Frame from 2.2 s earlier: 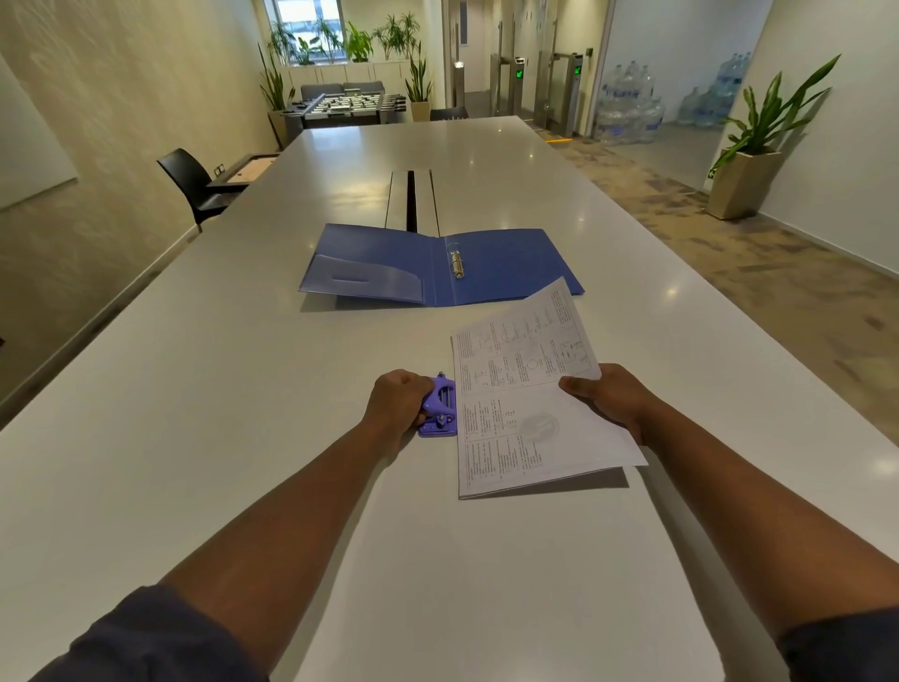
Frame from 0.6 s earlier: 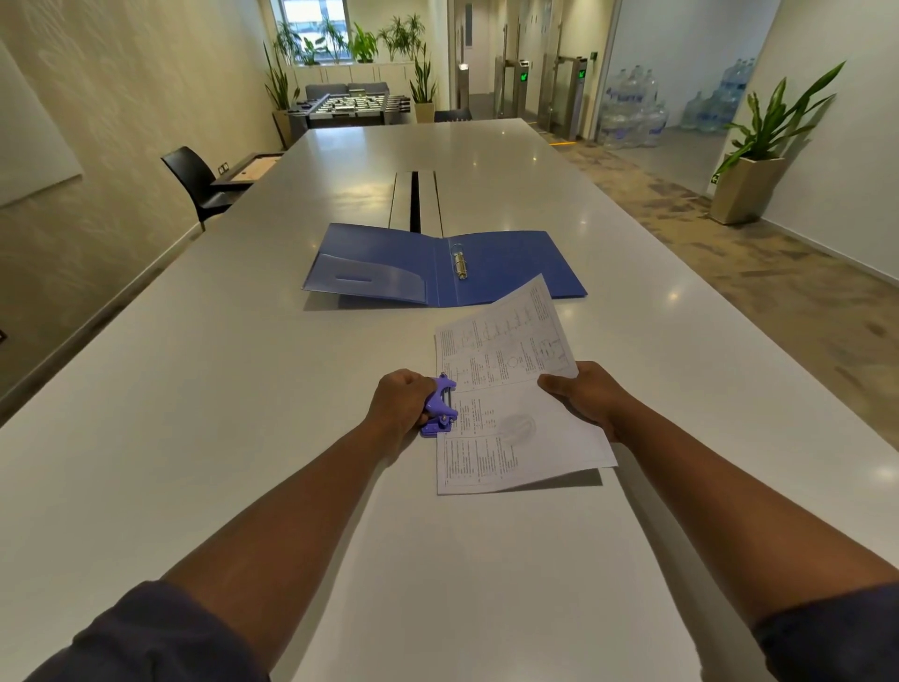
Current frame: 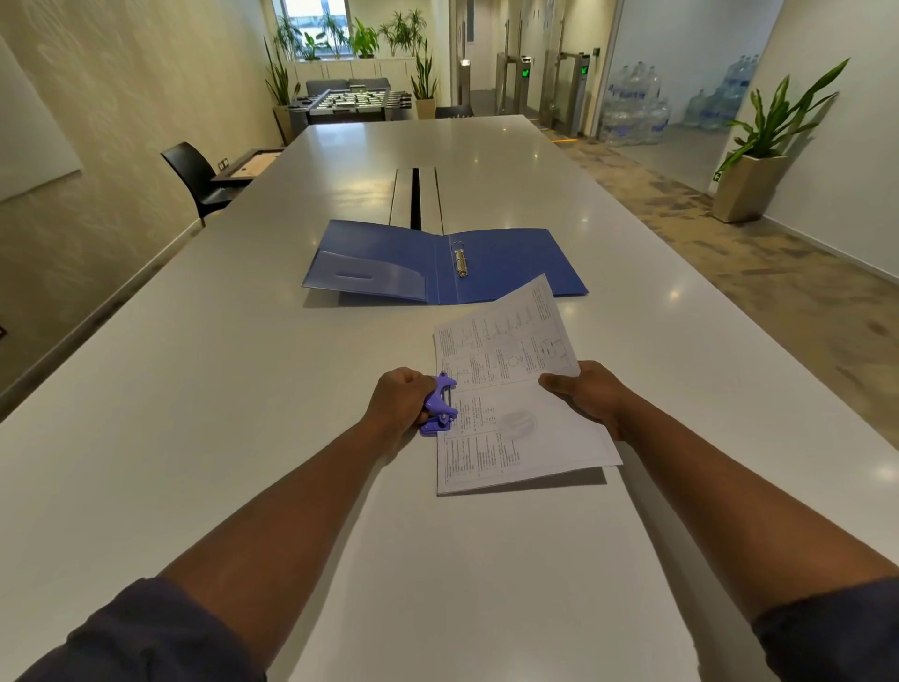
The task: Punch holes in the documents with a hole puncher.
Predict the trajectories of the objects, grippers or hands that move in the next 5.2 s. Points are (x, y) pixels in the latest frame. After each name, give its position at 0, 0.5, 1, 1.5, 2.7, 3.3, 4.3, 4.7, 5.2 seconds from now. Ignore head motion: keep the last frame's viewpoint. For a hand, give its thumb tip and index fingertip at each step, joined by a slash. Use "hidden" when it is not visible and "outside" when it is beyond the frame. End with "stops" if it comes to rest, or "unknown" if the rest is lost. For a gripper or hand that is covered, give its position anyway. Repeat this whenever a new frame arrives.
left hand: (433, 382)/(428, 393) (431, 381)/(428, 394) (435, 381)/(432, 394) (433, 380)/(431, 393) (437, 387)/(418, 410) (438, 391)/(415, 414) (442, 390)/(439, 400) (421, 372)/(421, 393) (417, 376)/(420, 395)

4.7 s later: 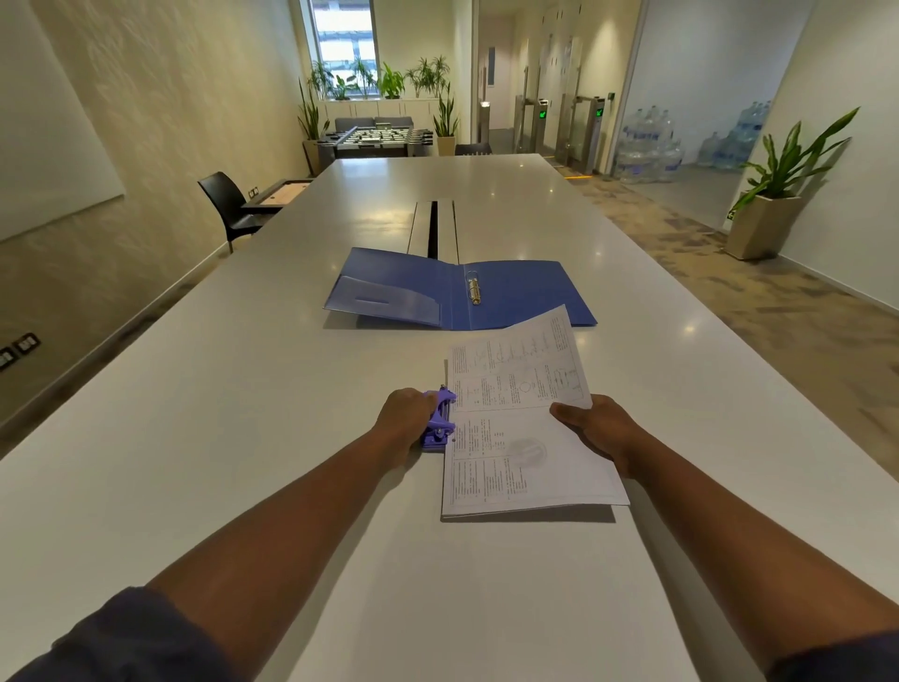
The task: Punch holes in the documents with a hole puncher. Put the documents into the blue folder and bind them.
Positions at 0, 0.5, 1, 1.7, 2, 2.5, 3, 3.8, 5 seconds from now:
purple hole puncher: (438, 422) (435, 422) (445, 428) (440, 427) (440, 427) (440, 427) (440, 427) hidden (315, 427)
stack of printed documents: (524, 419) (525, 418) (590, 394) (668, 419) (702, 430) (725, 436) (723, 444) (624, 403) (624, 403)
left hand: (432, 393)/(431, 413) (428, 396)/(430, 415) (438, 410)/(431, 421) (578, 399)/(579, 412) (620, 418)/(619, 418) (674, 436)/(649, 383) (670, 434)/(650, 416) (465, 395)/(458, 373) (306, 401)/(302, 418)
right hand: (554, 405)/(550, 400) (557, 404)/(553, 400) (622, 389)/(619, 385) (698, 412)/(690, 407) (736, 422)/(733, 418) (765, 427)/(785, 420) (772, 427)/(793, 411) (513, 423)/(508, 419) (334, 430)/(343, 402)

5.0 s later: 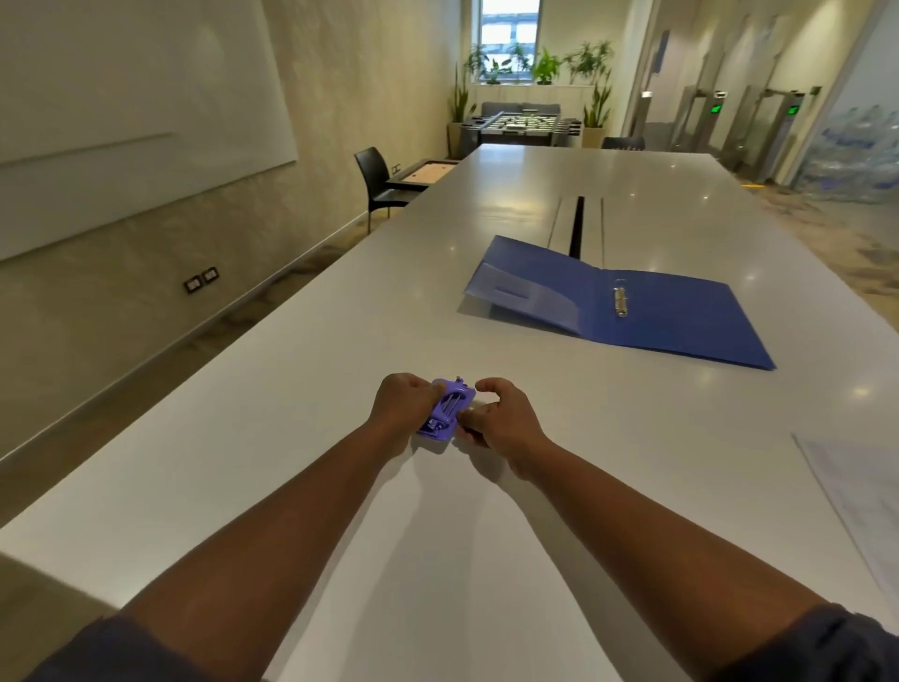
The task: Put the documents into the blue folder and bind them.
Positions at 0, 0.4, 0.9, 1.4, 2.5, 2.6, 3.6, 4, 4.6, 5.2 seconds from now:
purple hole puncher: (445, 411) (388, 400) (382, 401) (379, 401) (370, 400) (370, 400) (358, 400) stops
blue ring binder folder: (608, 302) (608, 302) (608, 302) (608, 302) (608, 302) (608, 302) (608, 302) (608, 302) (601, 305) (577, 355)
left hand: (442, 384)/(437, 400) (382, 374)/(376, 393) (376, 375)/(367, 395) (373, 375)/(366, 395) (365, 375)/(360, 396) (364, 376)/(359, 396) (571, 380)/(567, 366) (567, 339)/(561, 339) (559, 332)/(549, 326) (517, 380)/(513, 374)
right hand: (463, 419)/(474, 393) (401, 404)/(410, 382) (388, 406)/(393, 391) (382, 404)/(390, 385) (405, 419)/(414, 394) (409, 420)/(418, 397) (664, 409)/(668, 399) (678, 361)/(675, 367) (694, 345)/(680, 356) (703, 403)/(805, 427)

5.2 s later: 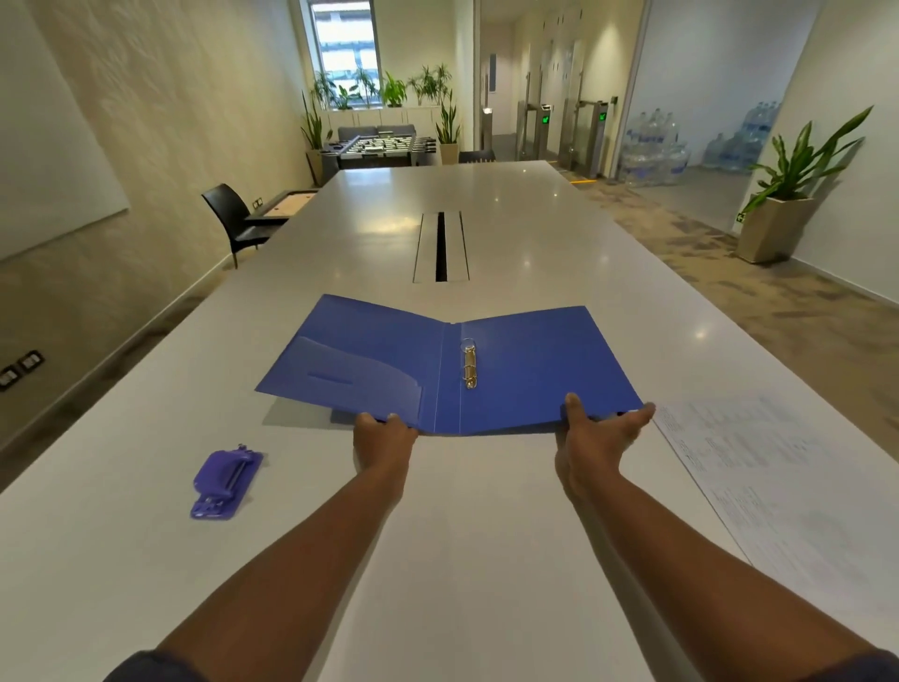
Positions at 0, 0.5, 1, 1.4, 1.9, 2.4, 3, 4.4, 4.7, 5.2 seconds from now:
blue ring binder folder: (452, 374) (448, 413) (447, 441) (445, 452) (449, 446) (450, 448) (465, 462) (469, 469) stops
left hand: (397, 415)/(392, 410) (390, 465)/(371, 457) (386, 505)/(358, 492) (389, 522)/(302, 498) (392, 516)/(258, 499) (432, 530)/(432, 513) (463, 511)/(436, 536) (487, 476)/(470, 501) (490, 476)/(480, 461) (490, 474)/(478, 455)
right hand: (565, 396)/(646, 396) (569, 465)/(642, 432) (501, 494)/(513, 494) (475, 491)/(491, 489) (472, 499)/(495, 492) (478, 506)/(499, 468) (499, 524)/(517, 475) (500, 469)/(524, 488) stops

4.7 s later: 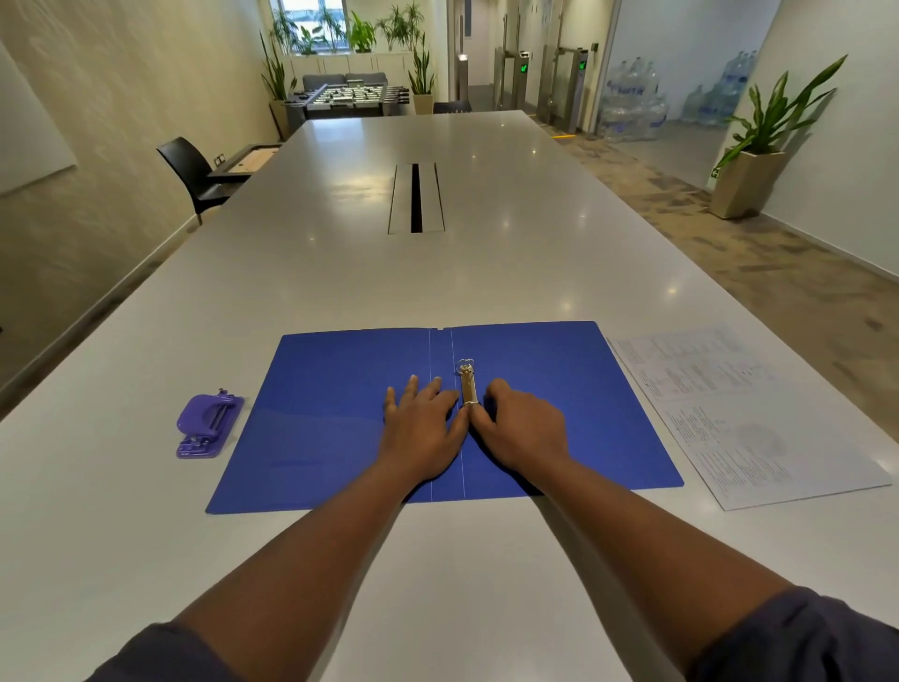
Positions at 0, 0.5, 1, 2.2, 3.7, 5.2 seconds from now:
stack of printed documents: (733, 412) (733, 412) (733, 412) (733, 412) (721, 413) (737, 362)
blue ring binder folder: (447, 405) (448, 405) (448, 408) (417, 421) stops
left hand: (466, 407)/(456, 395) (466, 405)/(454, 390) (462, 404)/(453, 391) (494, 444)/(489, 403) (704, 443)/(661, 424) (679, 377)/(641, 360)
right hand: (475, 397)/(495, 409) (476, 396)/(496, 414) (482, 395)/(495, 416) (502, 429)/(518, 415) (772, 417)/(829, 420) (861, 378)/(846, 368)

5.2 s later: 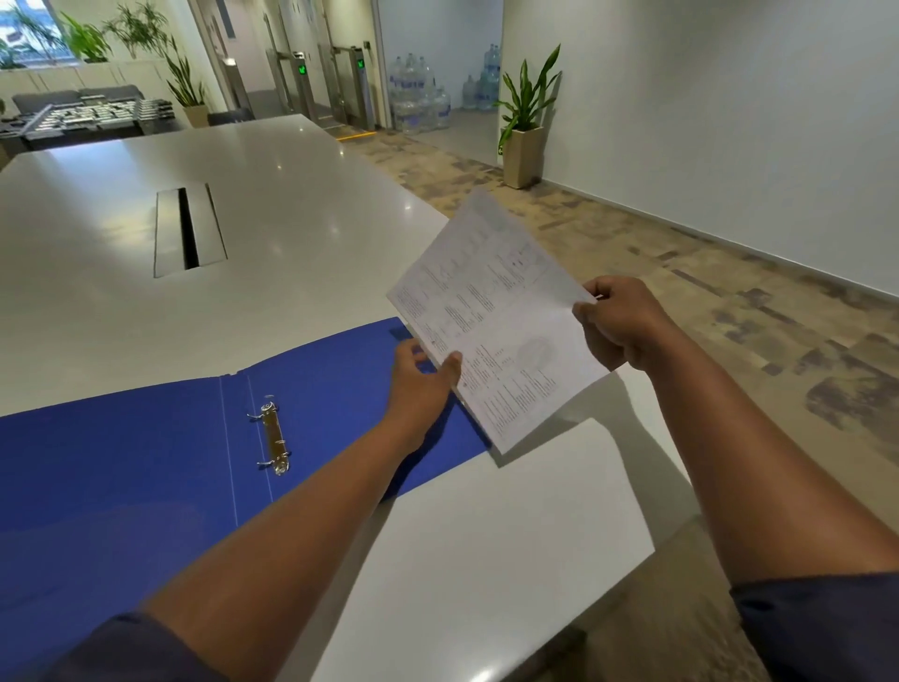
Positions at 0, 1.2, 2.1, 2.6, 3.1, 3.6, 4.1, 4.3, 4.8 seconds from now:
stack of printed documents: (499, 323) (357, 412) (350, 409) (347, 416) (357, 414) (316, 402) (354, 365) (340, 375) (317, 388)
left hand: (459, 351)/(430, 345) (281, 455)/(291, 438) (308, 456)/(287, 435) (316, 459)/(303, 440) (322, 473)/(310, 446) (296, 436)/(295, 416) (272, 455)/(252, 420) (294, 452)/(270, 422) (264, 434)/(274, 439)
right hand: (583, 309)/(573, 304) (423, 457)/(411, 406) (424, 446)/(408, 404) (425, 455)/(409, 411) (429, 459)/(412, 413) (408, 393)/(398, 391) (411, 359)/(410, 353) (404, 372)/(402, 363) (383, 375)/(381, 367)

